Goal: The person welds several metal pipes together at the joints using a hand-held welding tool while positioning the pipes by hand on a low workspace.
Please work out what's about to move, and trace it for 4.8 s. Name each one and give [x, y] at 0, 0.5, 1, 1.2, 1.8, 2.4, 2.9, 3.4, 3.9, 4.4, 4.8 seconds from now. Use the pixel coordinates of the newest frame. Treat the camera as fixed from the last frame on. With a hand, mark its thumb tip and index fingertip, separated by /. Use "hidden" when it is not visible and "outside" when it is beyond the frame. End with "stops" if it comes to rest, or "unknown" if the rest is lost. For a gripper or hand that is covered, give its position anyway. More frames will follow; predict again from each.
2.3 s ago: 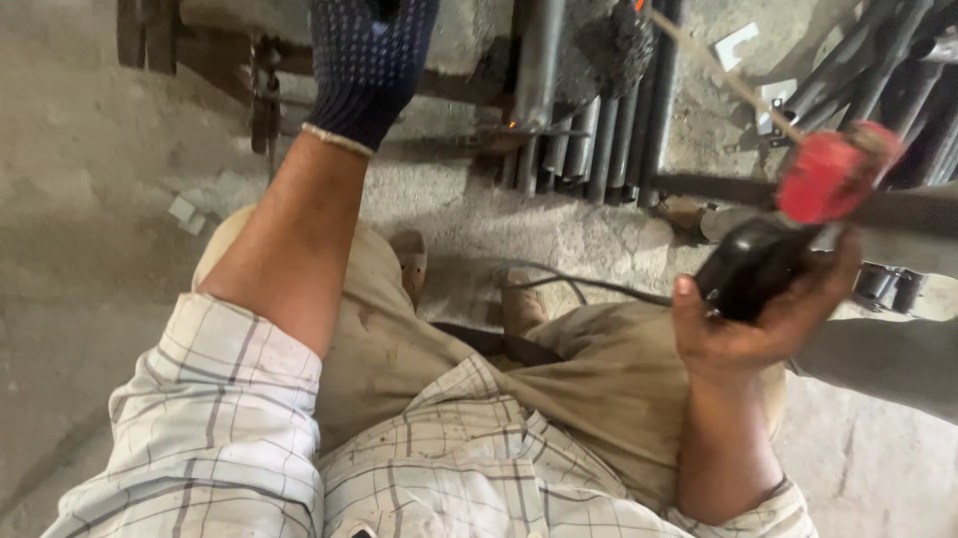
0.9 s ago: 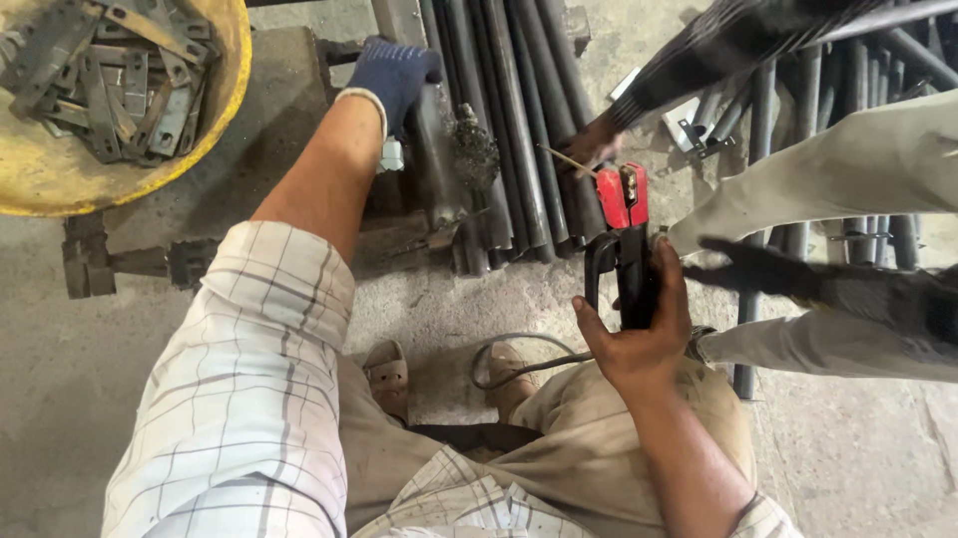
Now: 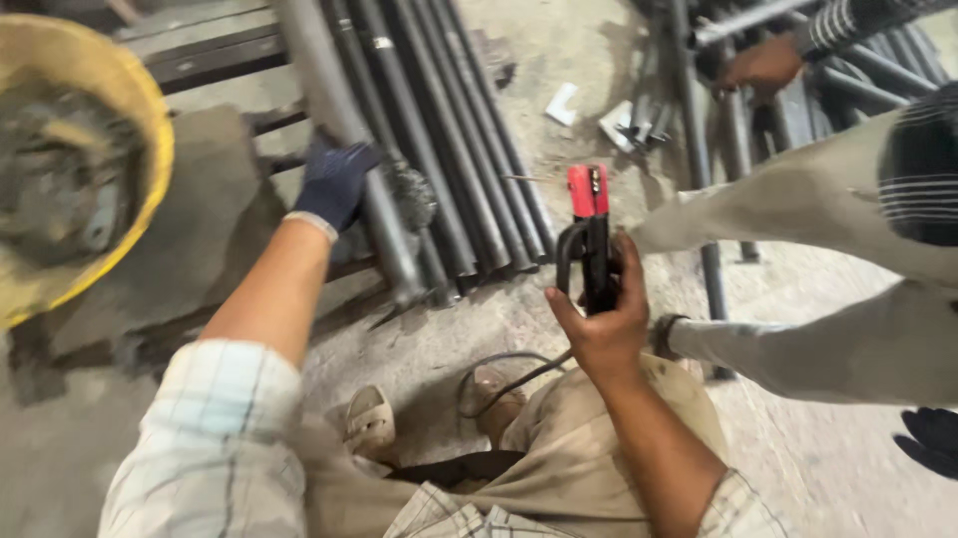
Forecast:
red and black welding electrode holder: [590, 236] [756, 268] [734, 261] [702, 253] [680, 247] [684, 233] [652, 259] [641, 261] [612, 253] [598, 267] [598, 252]
dark steel pipe: hidden hidden [454, 155] [454, 155] [459, 156] [439, 79] [352, 212] [366, 230] [273, 246] [301, 263] [327, 319]
right hand: [548, 293]/[617, 233] [698, 273]/[759, 271] [697, 277]/[737, 258] [677, 270]/[706, 246] [667, 271]/[685, 248] [660, 254]/[688, 226] [634, 276]/[645, 253] [616, 272]/[632, 252] [588, 267]/[605, 246] [603, 256]/[601, 259] [613, 234]/[595, 246]

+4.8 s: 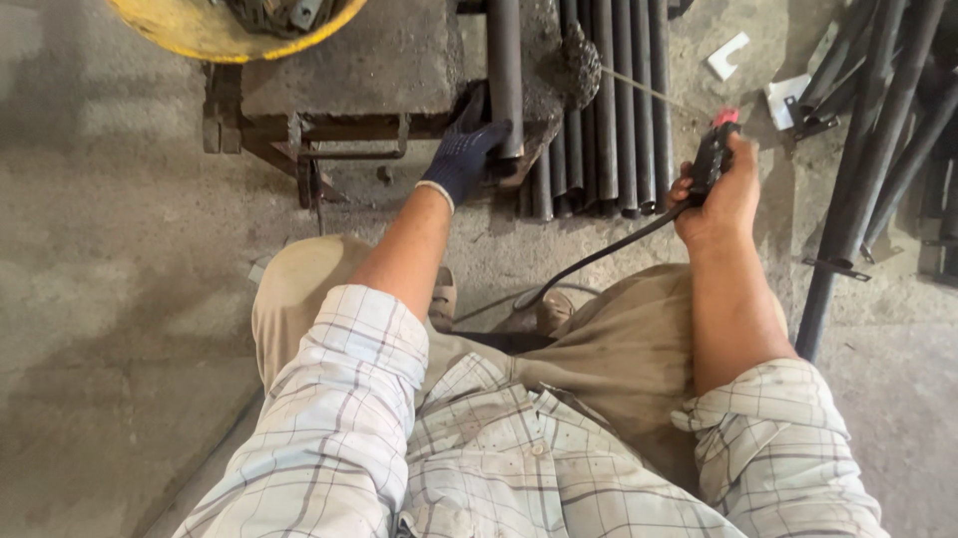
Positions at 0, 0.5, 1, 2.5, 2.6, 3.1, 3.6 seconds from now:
red and black welding electrode holder: [713, 154] [723, 150] [728, 128] [764, 165] [766, 165] [740, 141] [748, 133]
dark steel pipe: [504, 63] [504, 104] [508, 107] [492, 19] stops
left hand: [509, 123]/[491, 84] [509, 111]/[498, 80] [504, 101]/[503, 92] outside outside unknown
right hand: [737, 135]/[711, 150] [749, 135]/[721, 148] [730, 129]/[747, 104] [756, 174]/[745, 179] [756, 174]/[746, 178] [731, 152]/[728, 153] [731, 138]/[732, 134]

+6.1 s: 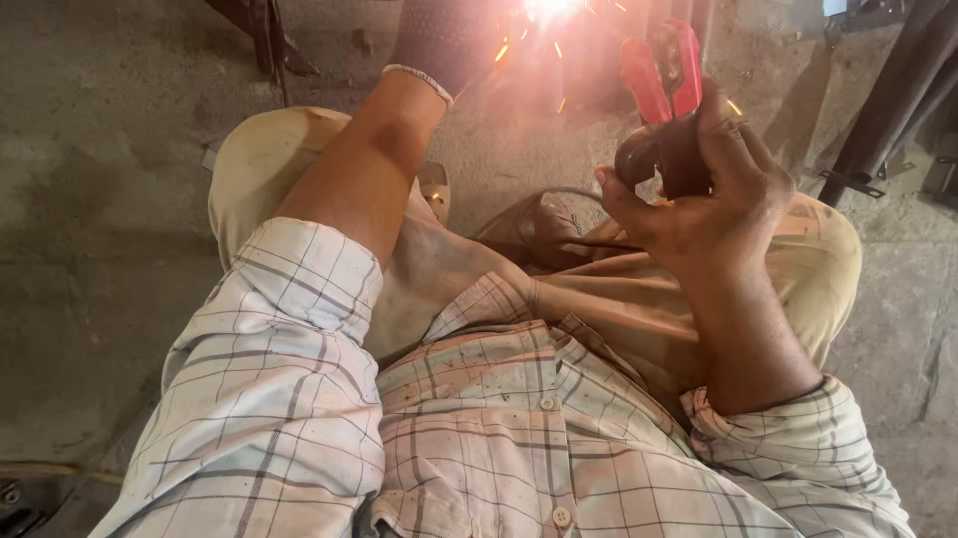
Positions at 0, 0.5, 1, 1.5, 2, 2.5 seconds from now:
red and black welding electrode holder: [668, 117] [663, 114] [733, 99] [757, 89] outside outside
right hand: [612, 161]/[685, 81] [606, 164]/[677, 78] [662, 146]/[762, 69] [681, 133]/[768, 71] [715, 7]/outside outside

